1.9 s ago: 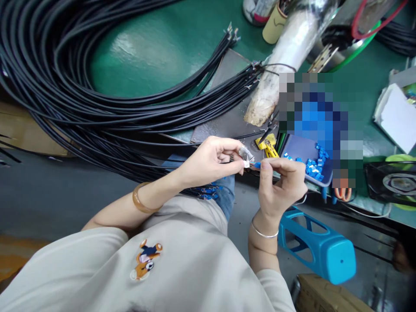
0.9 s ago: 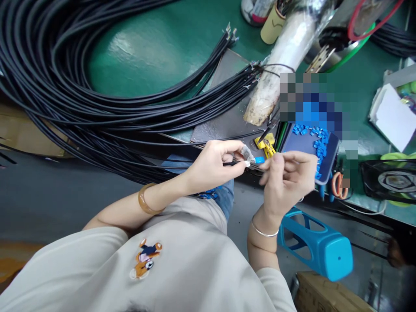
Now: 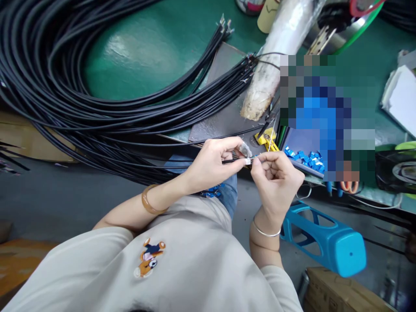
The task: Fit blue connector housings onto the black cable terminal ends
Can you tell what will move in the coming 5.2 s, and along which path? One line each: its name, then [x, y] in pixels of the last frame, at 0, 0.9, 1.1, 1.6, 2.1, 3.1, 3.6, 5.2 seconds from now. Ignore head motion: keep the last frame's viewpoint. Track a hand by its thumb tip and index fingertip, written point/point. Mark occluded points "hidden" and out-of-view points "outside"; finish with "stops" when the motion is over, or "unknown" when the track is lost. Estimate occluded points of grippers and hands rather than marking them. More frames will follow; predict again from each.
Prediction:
black cable: [228, 161] [226, 152] [229, 147] [230, 145] [229, 146] [232, 145] [229, 149] [224, 153]
thin silver solder wire: [270, 144] [255, 151] [257, 148] [258, 145] [258, 146] [258, 143] [257, 147] hidden
left hand: [250, 163]/[247, 161] [249, 149]/[243, 147] [252, 144]/[246, 142] [253, 139]/[248, 139] [249, 143]/[247, 141] [251, 143]/[248, 141] [250, 149]/[246, 145] [247, 155]/[238, 164]
right hand: [255, 160]/[254, 164] [255, 157]/[257, 157] [257, 155]/[259, 158] [258, 153]/[259, 154] [257, 154]/[258, 155] [258, 151]/[259, 149] [257, 154]/[257, 151] [259, 161]/[263, 157]

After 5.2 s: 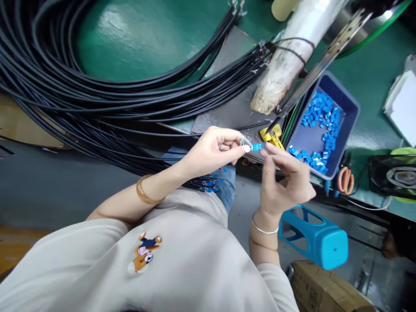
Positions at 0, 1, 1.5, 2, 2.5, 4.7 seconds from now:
black cable: [229, 147] [238, 138] [239, 138] [233, 150] [219, 165] hidden
black cable: [182, 135] [182, 135] [182, 135] [182, 135] [182, 135] [232, 178]
blue connector housing: [257, 147] [268, 137] [269, 137] [267, 147] [246, 159] hidden
thin silver solder wire: hidden [268, 144] [266, 142] hidden hidden [257, 154]
left hand: [253, 151]/[243, 160] [257, 138]/[257, 145] [258, 140]/[259, 145] [250, 154]/[241, 154] [245, 171]/[225, 177] [234, 184]/[235, 181]
right hand: [264, 158]/[270, 153] [265, 151]/[268, 150] [264, 149]/[268, 147] [271, 152]/[274, 151] [282, 155]/[285, 156] unknown

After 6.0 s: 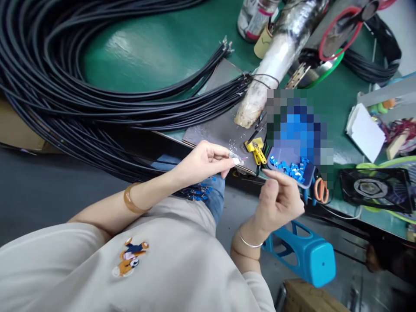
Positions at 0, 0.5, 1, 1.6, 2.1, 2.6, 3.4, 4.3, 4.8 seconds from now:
black cable: [222, 158] [226, 162] [222, 161] [218, 164] [220, 161] [220, 158] [220, 167] [212, 165] [211, 155]
thin silver solder wire: [259, 156] [275, 151] [276, 149] [275, 150] [250, 162] [264, 162] [271, 159] [284, 158] [284, 159]
left hand: [241, 163]/[228, 177] [242, 163]/[240, 164] [241, 163]/[228, 174] [237, 164]/[229, 171] [242, 167]/[227, 172] [239, 162]/[227, 167] [241, 175]/[226, 181] [227, 172]/[223, 177] [231, 160]/[226, 160]
right hand: [265, 178]/[260, 174] [249, 162]/[245, 165] [248, 160]/[245, 160] [242, 160]/[241, 161] [247, 165]/[246, 157] [242, 171]/[243, 158] [242, 174]/[242, 173] [285, 164]/[289, 167] [286, 168]/[291, 169]

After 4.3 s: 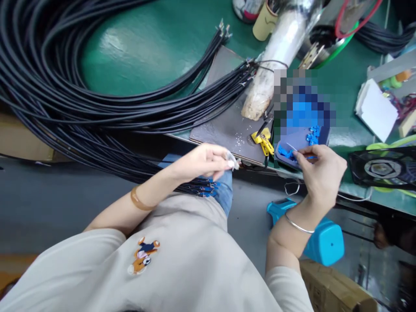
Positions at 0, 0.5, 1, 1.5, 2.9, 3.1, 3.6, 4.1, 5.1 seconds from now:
black cable: [222, 161] [220, 151] [234, 151] [232, 149] [236, 139] stops
blue connector housing: hidden hidden hidden [256, 149] [260, 137] [261, 137] [261, 138] [258, 140] [258, 139]
thin silver solder wire: [292, 147] [293, 148] [291, 131] hidden [257, 146] stops
left hand: [238, 167]/[234, 172] [242, 154]/[236, 155] [252, 153]/[246, 157] [253, 152]/[244, 153] [254, 136]/[249, 145] [254, 137]/[248, 146] [255, 138]/[248, 147] [252, 141]/[245, 150] [252, 141]/[247, 149]
right hand: [293, 153]/[298, 156] [294, 156]/[301, 157] [319, 150]/[322, 157] [258, 157]/[258, 156] [256, 154]/[256, 157] [255, 154]/[257, 158] stops

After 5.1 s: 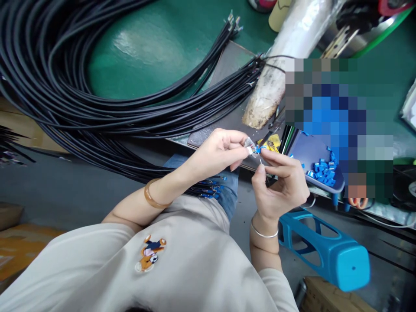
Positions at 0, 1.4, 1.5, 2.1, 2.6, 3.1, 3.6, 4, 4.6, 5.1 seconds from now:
black cable: [235, 148] [237, 147] [236, 148] [235, 150] [233, 165] [227, 173] [226, 168] [231, 169] [229, 175] [230, 179]
blue connector housing: [261, 149] [264, 149] [261, 151] [260, 152] [267, 171] [263, 173] [256, 163] [258, 168] [254, 165] [258, 174]
thin silver solder wire: [260, 159] [259, 157] [259, 158] hidden hidden hidden [291, 176] [292, 161] [274, 161] [266, 166]
left hand: [254, 151]/[248, 160] [254, 151]/[241, 162] [253, 153]/[241, 162] [254, 155]/[246, 163] [252, 173]/[243, 176] [246, 177]/[245, 180] [242, 170]/[239, 174] [244, 174]/[245, 177] [240, 168]/[244, 171] [243, 180]/[244, 177]
right hand: [258, 165]/[262, 171] [257, 162]/[261, 166] [257, 163]/[260, 168] [257, 163]/[259, 168] [269, 169]/[274, 173] [274, 178]/[271, 167] [252, 179]/[251, 168] [258, 174]/[261, 168] [258, 172]/[255, 162] [255, 176]/[250, 174]

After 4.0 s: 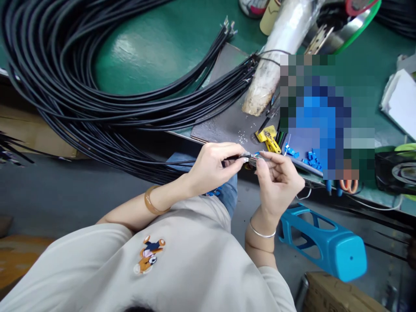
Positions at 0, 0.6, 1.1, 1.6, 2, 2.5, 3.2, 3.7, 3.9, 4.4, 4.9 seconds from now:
black cable: [232, 158] [231, 164] [232, 166] [231, 160] [230, 149] [231, 141] [237, 135] [237, 135] [236, 135] [238, 133] [237, 137]
blue connector housing: [257, 155] [254, 152] [258, 158] [253, 163] [253, 153] [252, 142] [261, 134] [260, 135] [259, 136] [261, 133] [259, 136]
thin silver solder wire: [287, 146] [271, 147] [265, 151] [267, 149] [260, 149] [252, 149] [259, 142] [260, 142] [258, 142] stops
left hand: [245, 161]/[246, 164] [241, 156]/[245, 160] [244, 165]/[245, 163] [246, 166]/[238, 166] [250, 157]/[242, 161] [249, 144]/[241, 152] [260, 137]/[250, 141] [260, 139]/[252, 142] [256, 140]/[251, 143] [258, 139]/[253, 140] [254, 143]/[248, 143]
right hand: [258, 160]/[260, 155] [257, 157]/[254, 150] [255, 160]/[251, 161] [260, 155]/[257, 164] [279, 158]/[284, 157] [252, 156]/[254, 156] [260, 147]/[261, 149] stops

